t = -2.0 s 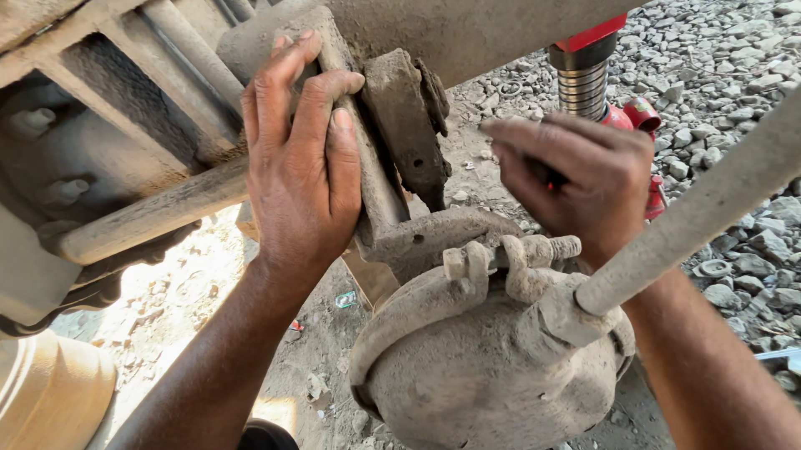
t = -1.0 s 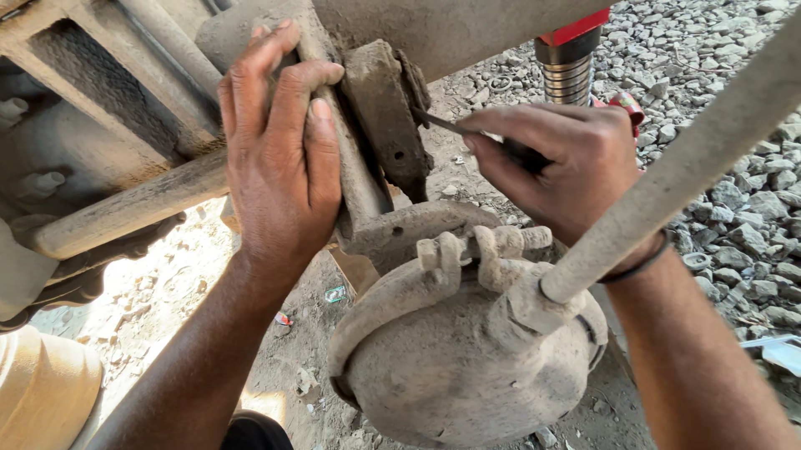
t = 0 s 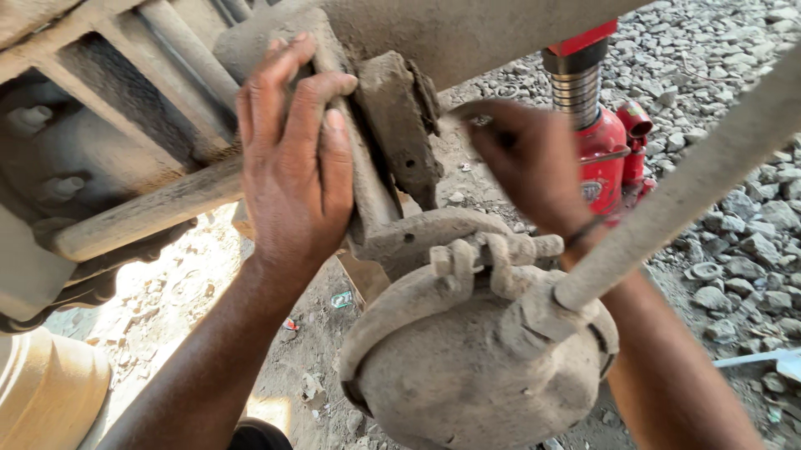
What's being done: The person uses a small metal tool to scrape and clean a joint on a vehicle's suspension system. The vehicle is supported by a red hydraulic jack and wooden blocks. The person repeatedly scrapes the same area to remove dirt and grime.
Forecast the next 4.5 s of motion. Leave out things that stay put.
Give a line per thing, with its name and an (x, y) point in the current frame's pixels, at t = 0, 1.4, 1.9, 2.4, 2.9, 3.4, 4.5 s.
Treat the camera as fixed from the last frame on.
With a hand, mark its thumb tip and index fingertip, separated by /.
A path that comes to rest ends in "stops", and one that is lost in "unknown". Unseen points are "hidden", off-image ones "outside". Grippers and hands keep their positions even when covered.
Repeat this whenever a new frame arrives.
small metal scraping tool with dark handle: (473, 124) (487, 101) (521, 114) (472, 110) (484, 121) (492, 137) (495, 133)
left hand: (326, 112)/(341, 94) (342, 110)/(358, 90) (338, 110)/(350, 97) (330, 113)/(347, 91) stops
right hand: (474, 128)/(459, 115) (473, 103)/(466, 91) (528, 115)/(521, 112) (465, 101)/(459, 90) (480, 110)/(474, 105) (492, 135)/(486, 132) (501, 134)/(494, 129)

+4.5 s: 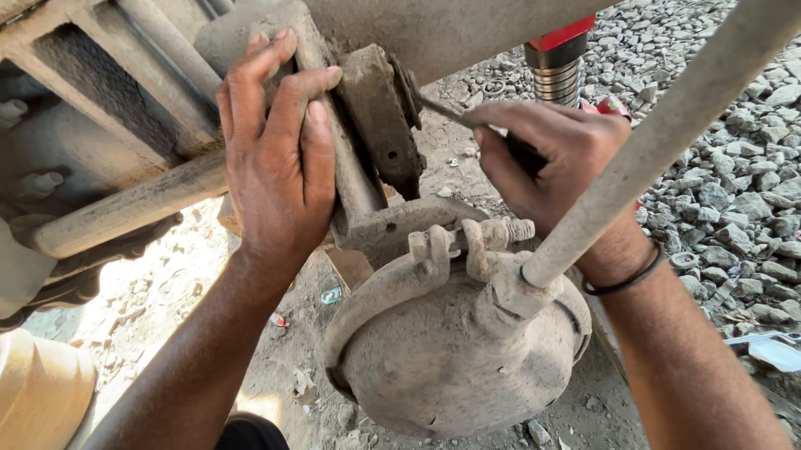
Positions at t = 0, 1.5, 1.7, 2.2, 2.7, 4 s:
small metal scraping tool with dark handle: (481, 126) (434, 67) (450, 81) (465, 119) (430, 164) (388, 192)
left hand: (311, 105)/(329, 87) (317, 106)/(330, 97) (320, 106)/(332, 100) (309, 110)/(320, 102) (276, 114)/(289, 104) (208, 102)/(237, 70)
right hand: (486, 128)/(479, 123) (438, 62)/(427, 51) (430, 75)/(418, 68) (474, 127)/(471, 120) (432, 179)/(422, 153) (399, 196)/(382, 179)

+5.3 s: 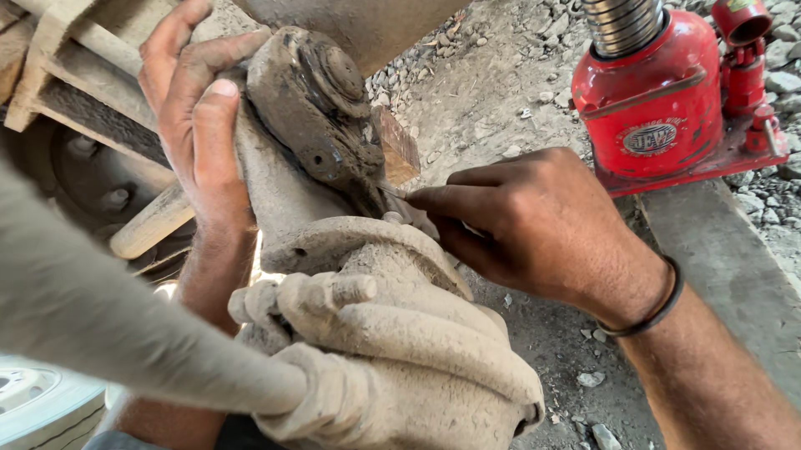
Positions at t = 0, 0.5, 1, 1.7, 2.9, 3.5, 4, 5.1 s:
small metal scraping tool with dark handle: (428, 207) (431, 176) (428, 223) (406, 176) (409, 128) (419, 167) (389, 148) (406, 167)
left hand: (229, 100)/(255, 52) (206, 99)/(239, 54) (186, 96)/(222, 55) (169, 99)/(212, 58) (197, 100)/(233, 58) (195, 96)/(234, 57) (190, 92)/(229, 54) (178, 93)/(222, 51)
right hand: (435, 216)/(424, 202) (441, 188)/(430, 174) (439, 224)/(418, 221) (406, 174)/(390, 170) (431, 135)/(422, 126) (424, 166)/(406, 163) (414, 158)/(396, 159) (410, 172)/(399, 167)

